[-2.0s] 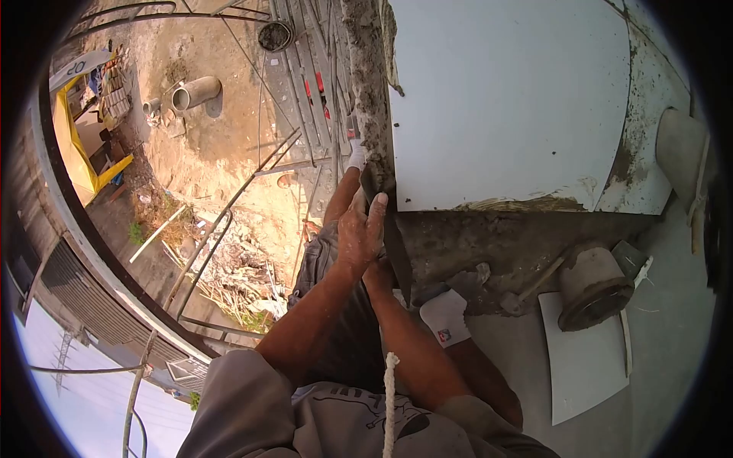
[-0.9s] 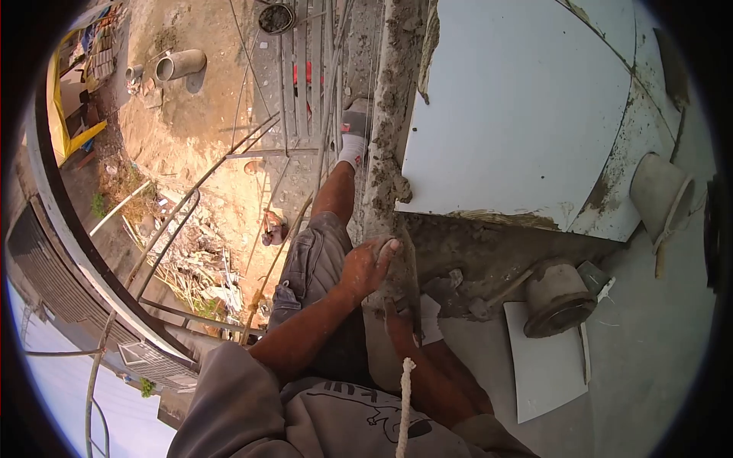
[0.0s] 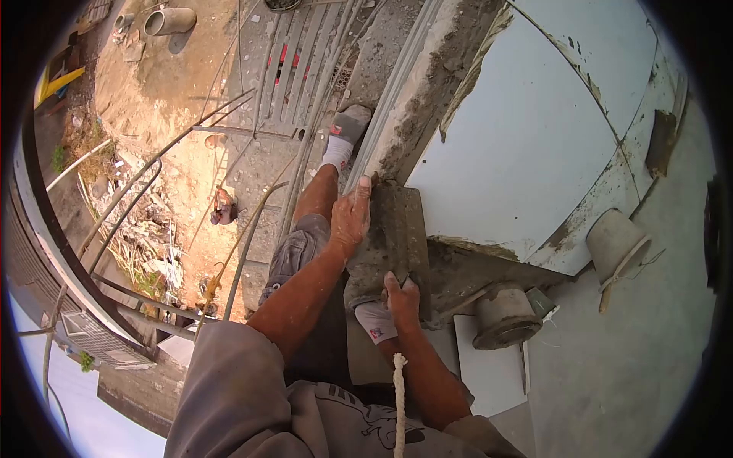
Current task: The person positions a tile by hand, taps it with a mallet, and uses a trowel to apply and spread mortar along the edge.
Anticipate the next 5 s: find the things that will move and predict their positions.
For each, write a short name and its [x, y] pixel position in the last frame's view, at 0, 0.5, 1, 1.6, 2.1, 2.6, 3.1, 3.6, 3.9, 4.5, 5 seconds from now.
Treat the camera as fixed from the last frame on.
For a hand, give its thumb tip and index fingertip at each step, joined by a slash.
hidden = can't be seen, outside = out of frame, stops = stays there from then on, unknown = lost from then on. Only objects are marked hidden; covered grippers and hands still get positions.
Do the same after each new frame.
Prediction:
long rectangular mortar trowel: [400, 250] [446, 237] [431, 240] [448, 220] [429, 242] [425, 241] [437, 223] [424, 241] [433, 222] [526, 96] [555, 34]
left hand: [363, 196]/[366, 175] [340, 199]/[355, 193] [285, 190]/[315, 197] [147, 237]/[183, 211] [186, 236]/[219, 220] [170, 244]/[203, 226] [189, 246]/[219, 232] [180, 246]/[210, 226] [144, 244]/[178, 222] [169, 236]/[201, 219] [185, 228]/[218, 216]
right hand: [389, 276]/[388, 285] [454, 286]/[475, 283] [404, 269]/[424, 254] [428, 251]/[422, 240] [410, 269]/[416, 259] [403, 267]/[403, 259] [408, 255]/[412, 246] [401, 277]/[401, 266] [409, 255]/[409, 244] [490, 125]/[483, 115] [555, 7]/[557, 7]

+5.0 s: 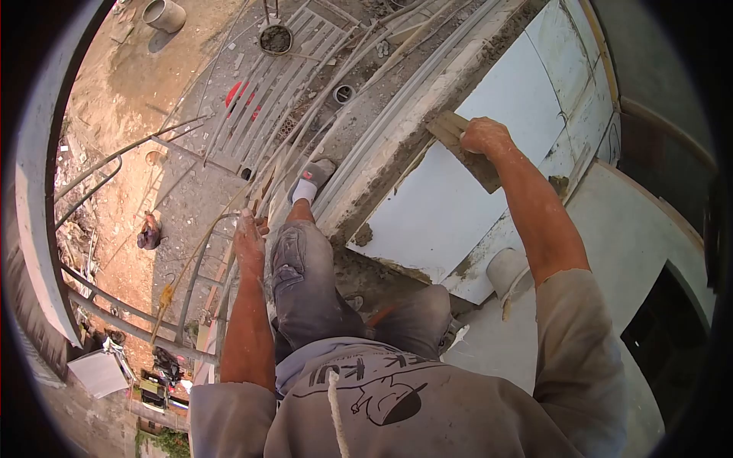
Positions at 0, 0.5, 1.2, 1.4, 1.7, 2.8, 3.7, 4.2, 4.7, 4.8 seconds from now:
long rectangular mortar trowel: [467, 150] [460, 165] [470, 147] [465, 152] [451, 174] [471, 178] [396, 240] [402, 268] [389, 290] [387, 278]
left hand: [246, 210]/[254, 212] [243, 205]/[252, 209] [242, 209]/[251, 209] [243, 209]/[250, 212] [251, 203]/[257, 205] [272, 192]/[271, 199] [316, 210]/[299, 210] [329, 221]/[315, 225] [343, 210]/[328, 192] [343, 216]/[327, 197]
right hand: [471, 140]/[474, 137] [460, 155]/[464, 151] [472, 135]/[479, 135] [468, 137]/[479, 139] [452, 163]/[457, 159] [471, 199]/[480, 197] [399, 258]/[402, 252] [401, 286]/[408, 282] [392, 299]/[398, 290] [386, 295]/[392, 287]

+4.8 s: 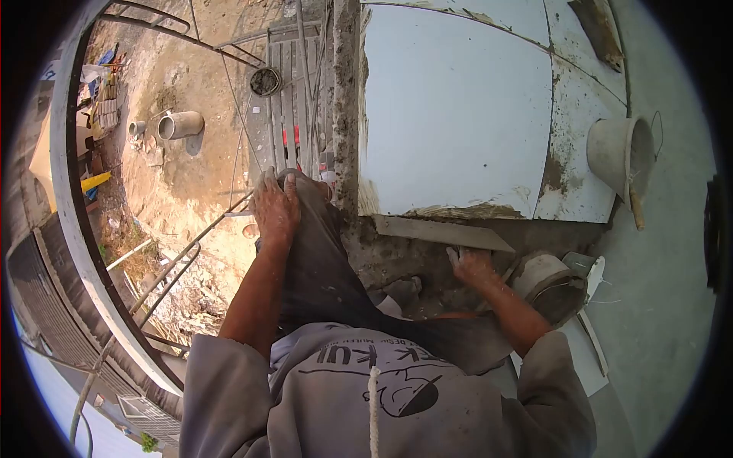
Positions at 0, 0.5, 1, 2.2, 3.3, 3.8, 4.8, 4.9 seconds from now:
long rectangular mortar trowel: [442, 234] [421, 245] [412, 235] [417, 245] [416, 242] [474, 260] [431, 237] [453, 235]
left hand: [291, 179]/[270, 170] [305, 168]/[281, 161] [298, 166]/[273, 160] [312, 165]/[285, 158] [312, 163]/[284, 155] [319, 159]/[291, 150] unknown
right hand: [449, 257]/[456, 243] [433, 259]/[438, 245] [415, 249]/[426, 236] [419, 261]/[429, 250] [426, 258]/[433, 242] [473, 274]/[485, 268] [437, 248]/[442, 233] [458, 250]/[463, 234]

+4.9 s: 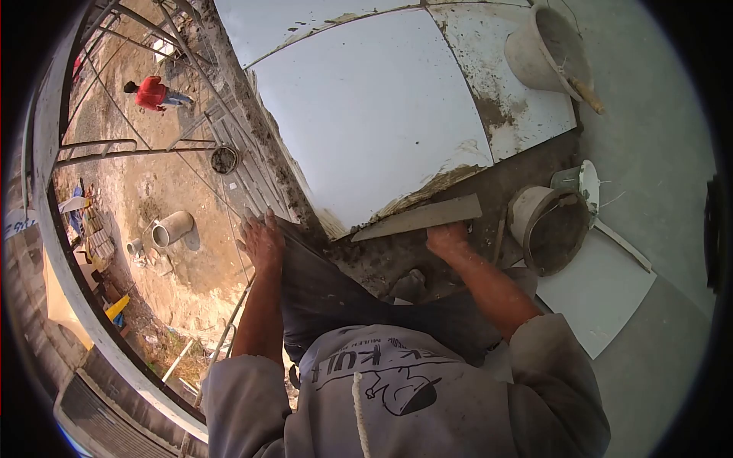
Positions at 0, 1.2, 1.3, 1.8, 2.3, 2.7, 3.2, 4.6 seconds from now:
long rectangular mortar trowel: [419, 219] [419, 284] [396, 291] [413, 267] [429, 289] [387, 275] [413, 271] [401, 217]
left hand: [270, 212]/[246, 211] [299, 253]/[278, 238] [311, 255]/[287, 243] [301, 270]/[304, 248] [312, 268]/[311, 244] [346, 244]/[327, 225] [387, 228]/[366, 212] [318, 251]/[299, 235]
right hand: [430, 230]/[429, 213] [437, 303]/[445, 296] [410, 308]/[416, 301] [424, 285]/[429, 279] [441, 303]/[444, 295] [397, 287]/[397, 281] [427, 278]/[429, 268] [403, 224]/[394, 224]

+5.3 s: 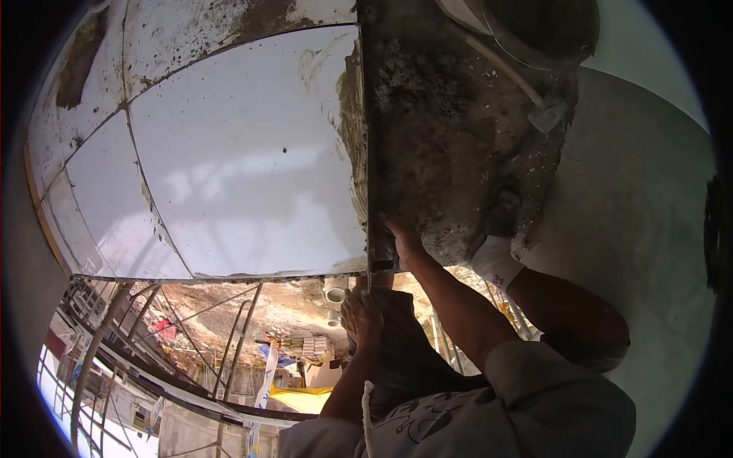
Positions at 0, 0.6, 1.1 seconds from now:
right hand: [384, 209]/[377, 219] [382, 194]/[374, 201] [391, 212]/[384, 221]

